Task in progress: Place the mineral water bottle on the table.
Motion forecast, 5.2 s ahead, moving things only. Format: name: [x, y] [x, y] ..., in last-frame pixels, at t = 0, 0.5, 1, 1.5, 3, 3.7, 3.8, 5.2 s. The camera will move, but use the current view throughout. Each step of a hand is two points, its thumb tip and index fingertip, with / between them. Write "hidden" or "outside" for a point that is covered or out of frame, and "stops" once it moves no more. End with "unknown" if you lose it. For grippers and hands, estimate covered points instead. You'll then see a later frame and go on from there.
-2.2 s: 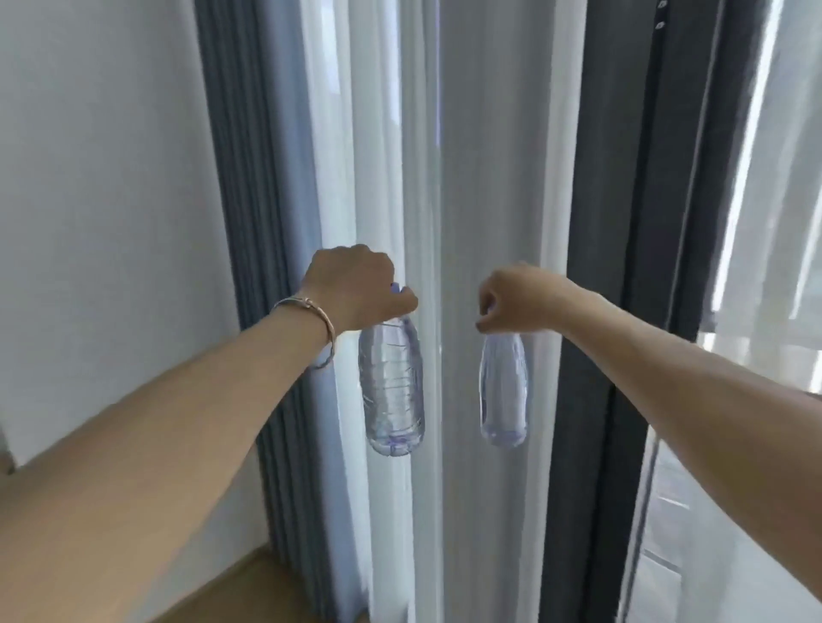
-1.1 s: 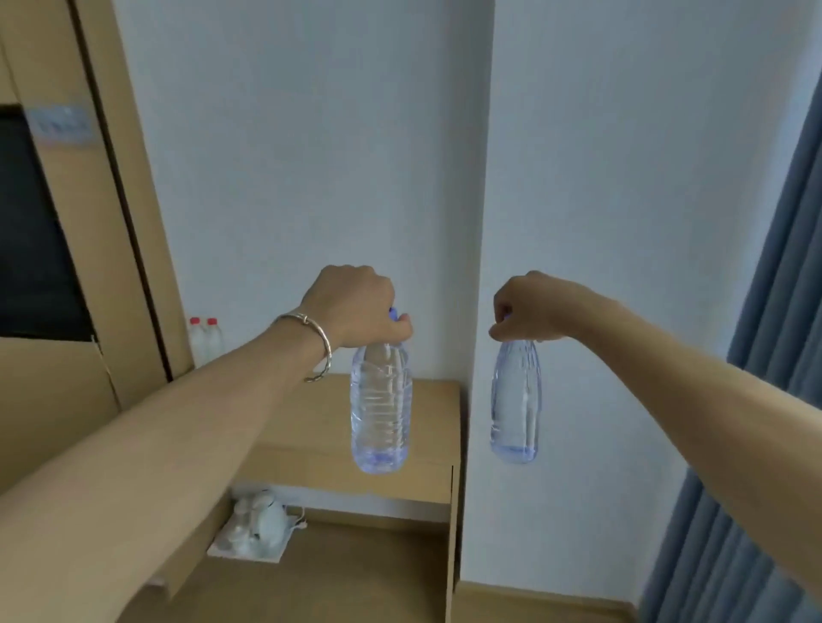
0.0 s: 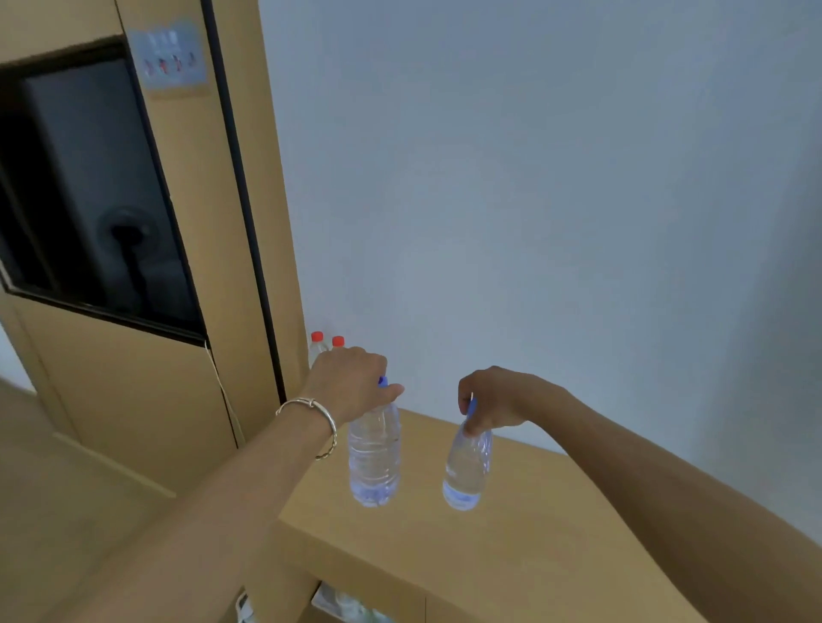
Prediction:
ribbed clear water bottle with blue cap: [374, 447] [356, 385] [361, 361] [360, 372] [359, 377] [356, 378] [356, 381] hidden
slim clear water bottle with blue cap: [467, 461] [405, 394] [391, 382] [386, 385] [382, 393] [381, 392] [381, 392] hidden
left hand: [399, 378]/[370, 380] [368, 345]/[366, 345] [354, 337]/[368, 338] [364, 350]/[374, 353] [367, 353]/[374, 356] [361, 353]/[367, 357] [361, 358]/[369, 359] outside
right hand: [463, 429]/[461, 409] [401, 375]/[403, 366] [390, 367]/[391, 362] [390, 372]/[391, 368] [391, 377]/[390, 375] [386, 376]/[392, 374] [382, 376]/[394, 374] outside

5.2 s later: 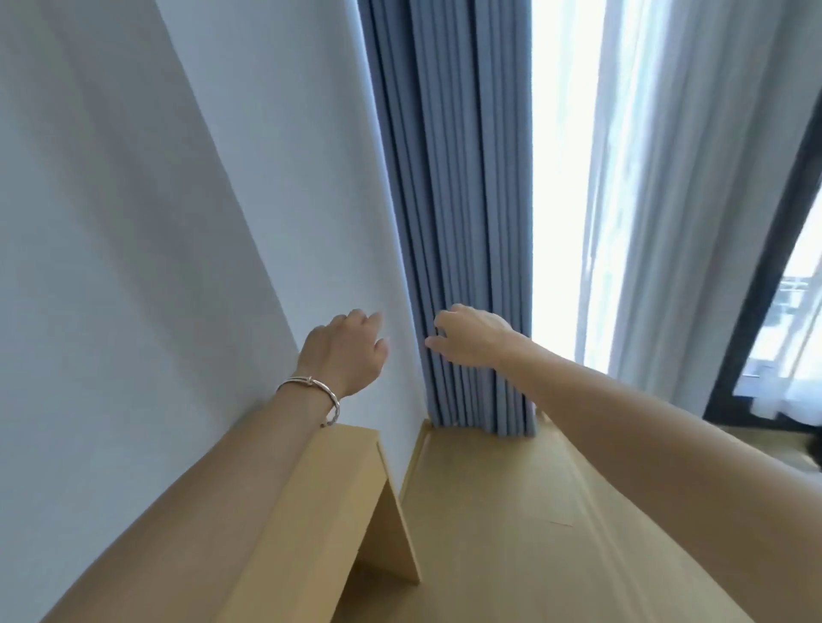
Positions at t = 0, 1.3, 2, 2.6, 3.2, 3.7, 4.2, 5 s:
slim clear water bottle with blue cap: hidden [758, 491] [758, 491] [758, 491] [758, 491] [763, 494] [784, 429] outside
slim clear water bottle with blue cap: hidden [783, 491] [783, 491] [783, 491] [783, 491] [781, 490] [810, 424] outside
left hand: [382, 331]/[379, 310] outside outside [788, 325]/[778, 327] [774, 421]/[764, 420] [776, 480]/[766, 473] [792, 410]/[784, 409] outside
right hand: [426, 334]/[442, 332] outside outside outside [815, 447]/[813, 448] [786, 483]/[780, 478] [816, 411]/[803, 411] outside

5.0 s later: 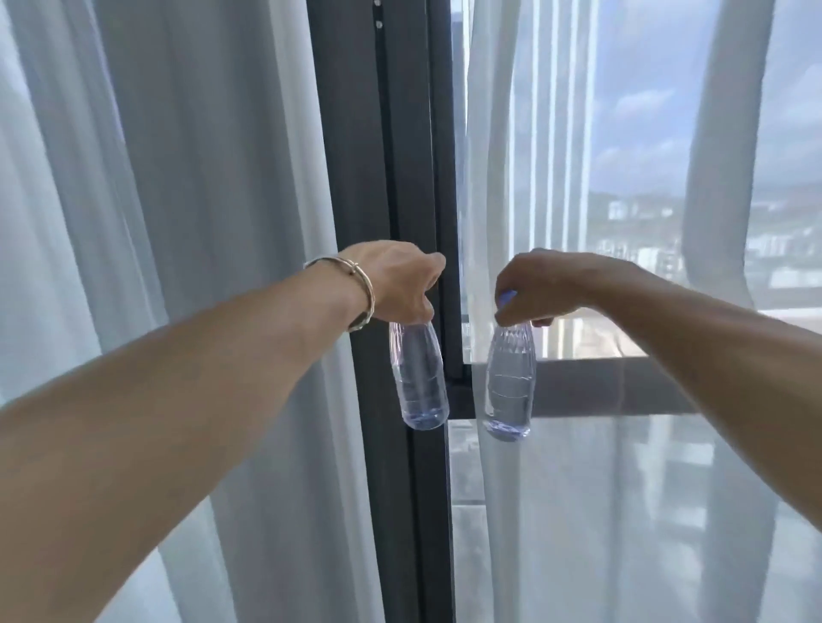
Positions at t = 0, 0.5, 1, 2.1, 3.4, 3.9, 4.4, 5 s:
slim clear water bottle with blue cap: [417, 366] [379, 363] outside hidden hidden hidden hidden hidden
slim clear water bottle with blue cap: [510, 372] [496, 371] [279, 430] hidden hidden hidden hidden hidden
left hand: [424, 298]/[420, 288] [404, 258]/[371, 263] outside unknown
right hand: [496, 314]/[506, 319] [460, 295]/[469, 302] [212, 341]/[231, 332] unknown

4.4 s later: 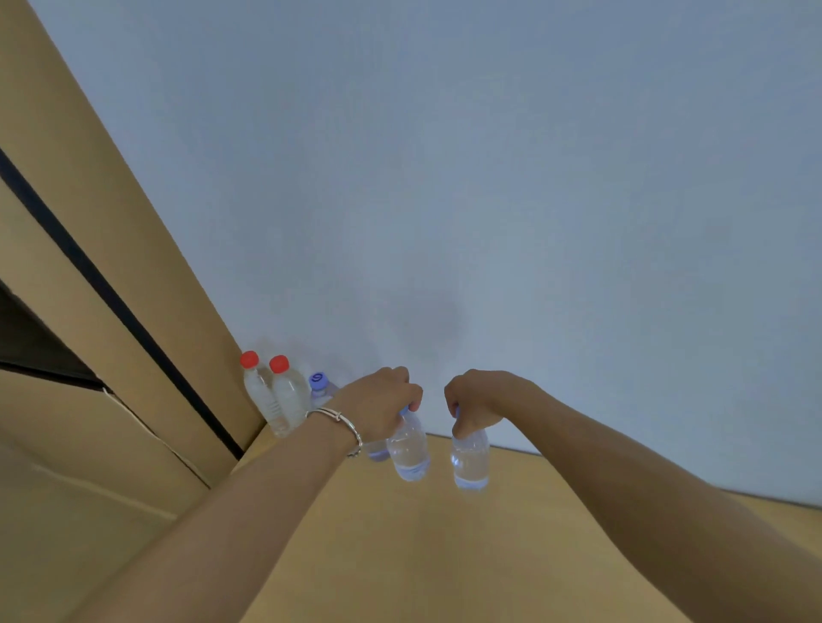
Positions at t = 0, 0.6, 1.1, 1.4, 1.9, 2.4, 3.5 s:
slim clear water bottle with blue cap: [407, 443] [413, 431] [395, 429] [394, 427] [392, 436] [390, 430] [392, 439]
slim clear water bottle with blue cap: [470, 453] [453, 440] [436, 435] [424, 435] stops
right hand: [454, 430]/[459, 415] [451, 420]/[451, 411] [431, 412]/[427, 406] [432, 411]/[428, 405] [435, 416]/[438, 407] [437, 422]/[438, 414] [429, 417]/[436, 406]

